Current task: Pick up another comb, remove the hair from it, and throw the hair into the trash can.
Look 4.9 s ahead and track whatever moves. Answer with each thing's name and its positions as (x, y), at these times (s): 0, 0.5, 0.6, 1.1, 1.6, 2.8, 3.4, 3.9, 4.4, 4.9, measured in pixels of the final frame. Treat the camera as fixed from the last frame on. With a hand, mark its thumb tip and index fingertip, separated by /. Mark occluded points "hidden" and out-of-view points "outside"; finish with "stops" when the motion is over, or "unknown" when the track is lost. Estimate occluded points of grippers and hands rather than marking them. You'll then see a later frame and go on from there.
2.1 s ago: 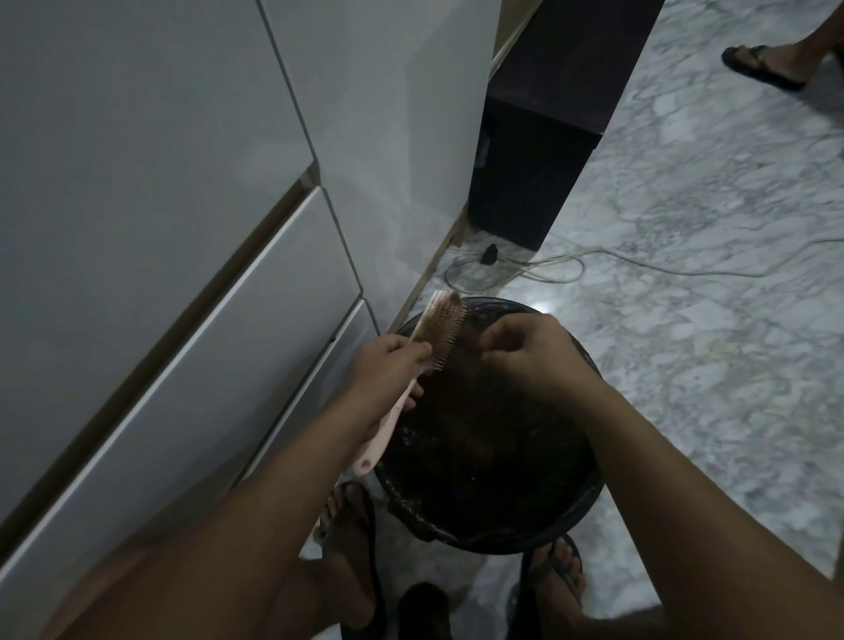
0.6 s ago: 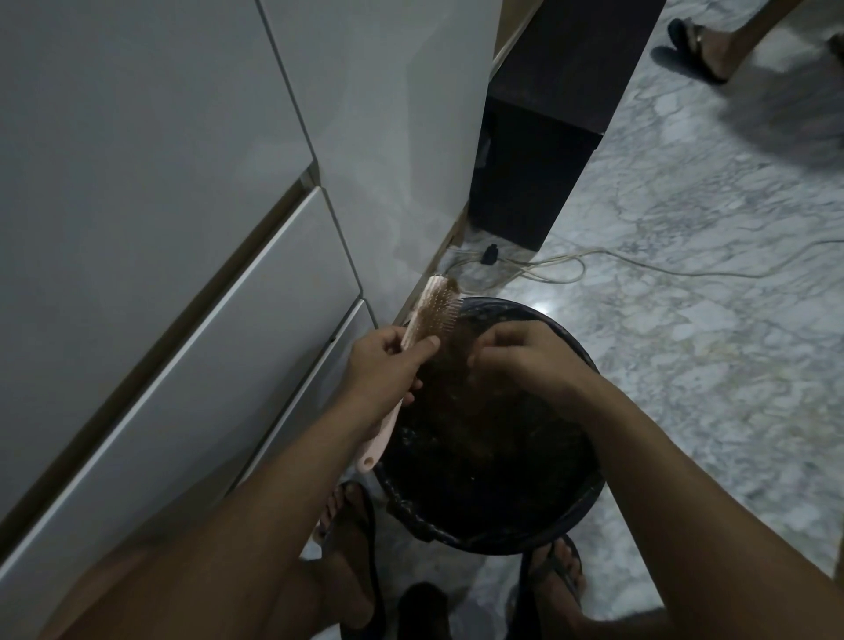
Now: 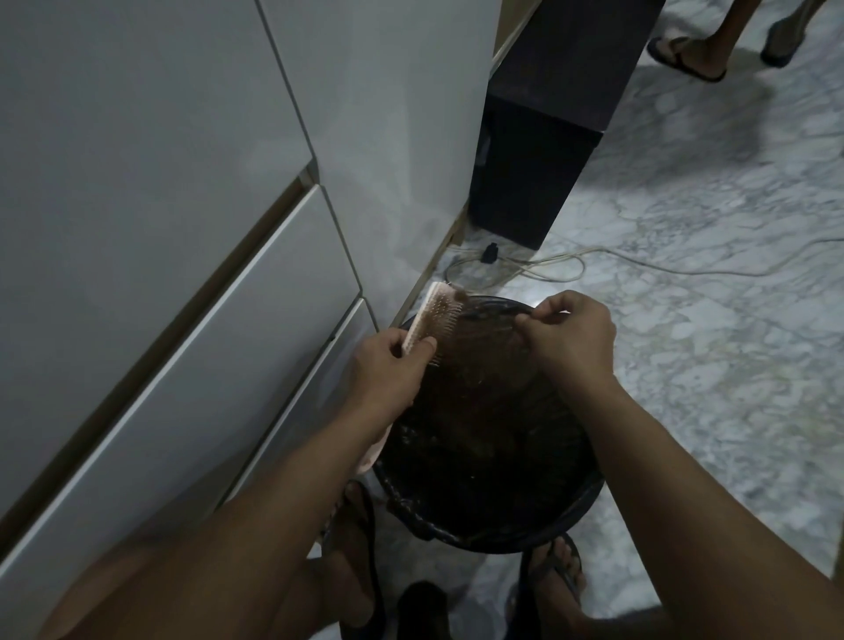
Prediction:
pink hairbrush: (406, 367) (419, 367) (420, 368) (417, 365) (410, 358) (421, 362) (420, 359) (414, 358) (419, 364) (424, 367)
clump of brown hair: (447, 311) (473, 323) (479, 321) (467, 307) (451, 295) (459, 296) (458, 296) (451, 291) (480, 317) (477, 313)
left hand: (429, 335)/(427, 346) (451, 347)/(446, 357) (450, 345)/(444, 359) (441, 334)/(441, 348) (429, 325)/(429, 330) (423, 330)/(437, 339) (423, 326)/(437, 335) (425, 316)/(433, 337) (439, 331)/(439, 359) (425, 338)/(440, 357)
right hand: (521, 317)/(533, 320) (483, 317)/(505, 301) (492, 327)/(505, 306) (462, 357)/(477, 316) (488, 339)/(482, 336) (455, 352)/(458, 349) (457, 325)/(480, 310) (483, 341)/(482, 329) (494, 308)/(491, 305) (456, 329)/(483, 315)

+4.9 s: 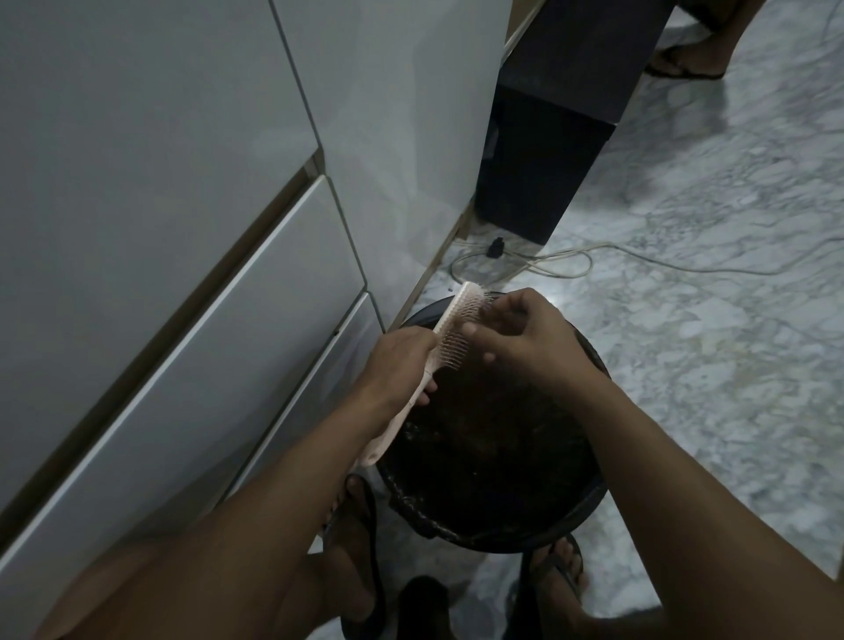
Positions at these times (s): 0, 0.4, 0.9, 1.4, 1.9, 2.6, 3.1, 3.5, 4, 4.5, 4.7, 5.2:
pink hairbrush: (430, 364) (421, 367) (422, 368) (416, 362) (391, 329) (389, 330) (388, 302) (395, 316) (409, 340) (422, 362) (423, 369) (427, 372)
clump of brown hair: (485, 310) (501, 312) (494, 313) (448, 340) (454, 346) (443, 347) hidden hidden hidden hidden hidden hidden
left hand: (431, 335)/(446, 355) (432, 337)/(442, 348) (424, 338)/(434, 346) (414, 336)/(430, 340) (396, 304)/(411, 318) (388, 311)/(390, 295) (388, 292)/(386, 271) (394, 296)/(396, 281) (404, 318)/(412, 305) (416, 354)/(438, 335) (419, 360)/(443, 344) (422, 365)/(445, 349)
right hand: (463, 327)/(491, 312) (510, 303)/(517, 298) (497, 303)/(494, 288) (440, 350)/(446, 347) (462, 354)/(457, 342) (441, 334)/(430, 341) (437, 370)/(434, 359) (469, 352)/(445, 325) (443, 311)/(447, 313) (456, 299)/(468, 312) (454, 298)/(477, 308) (499, 291)/(494, 295)

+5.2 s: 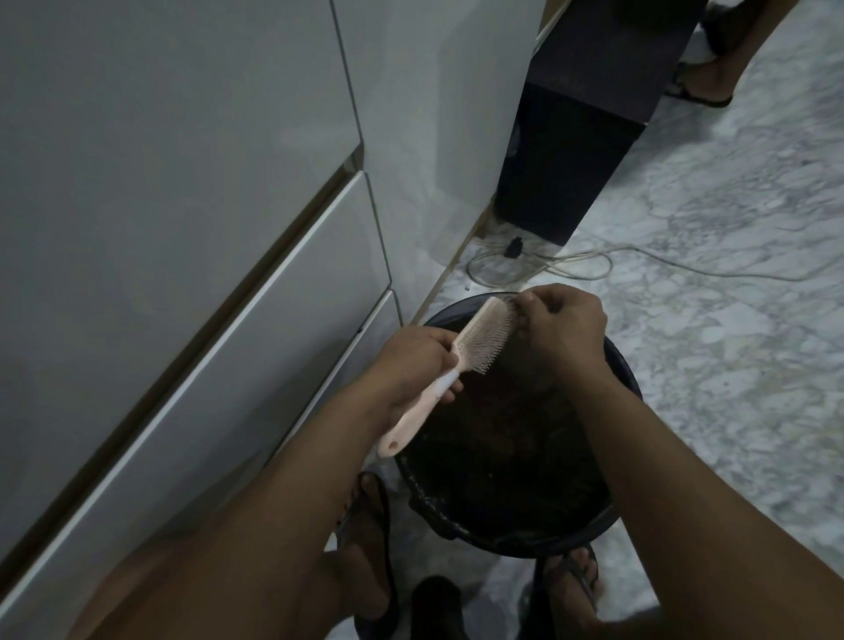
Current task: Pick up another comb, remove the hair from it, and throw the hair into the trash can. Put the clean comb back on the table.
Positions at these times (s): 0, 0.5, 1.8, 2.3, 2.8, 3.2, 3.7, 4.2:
pink hairbrush: (452, 372) (450, 360) (451, 348) (458, 352) (470, 354) (470, 367) (498, 332) hidden
left hand: (447, 365)/(471, 349) (451, 348)/(463, 335) (463, 350)/(468, 327) (471, 364)/(458, 345) (474, 361)/(465, 351) (466, 357)/(471, 367) (507, 353)/(511, 311) unknown
right hand: (526, 292)/(521, 295) (510, 305)/(504, 313) (493, 293)/(487, 309) (466, 336)/(520, 288) (565, 290)/(546, 309) (511, 326)/(520, 307) (519, 225)/(572, 201) unknown

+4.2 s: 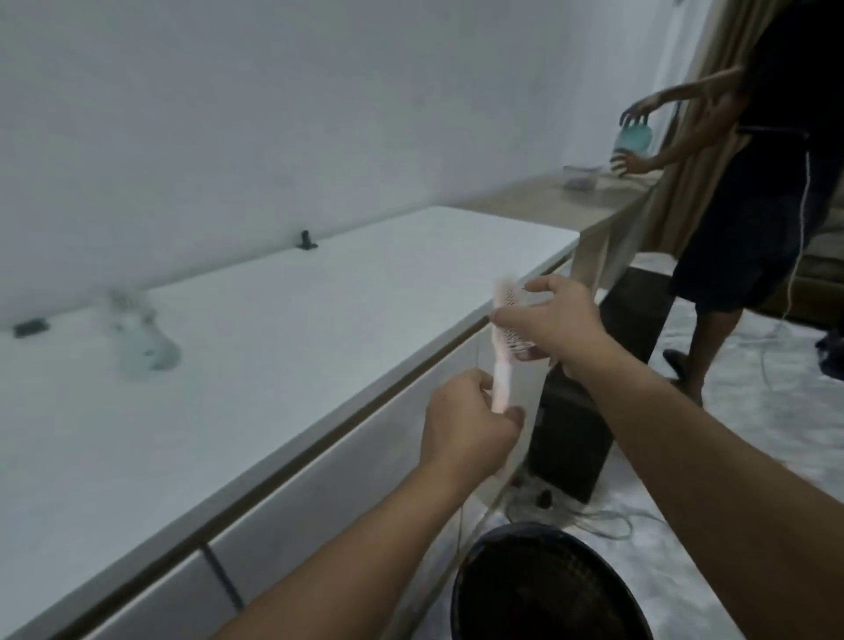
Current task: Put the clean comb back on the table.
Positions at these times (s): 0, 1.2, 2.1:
pink hairbrush: (502, 366) (220, 276) (222, 284)
left hand: (522, 400)/(502, 387) (254, 302)/(265, 310) (289, 327)/(257, 307)
right hand: (492, 315)/(522, 286) (225, 269)/(248, 256) (307, 293)/(298, 289)

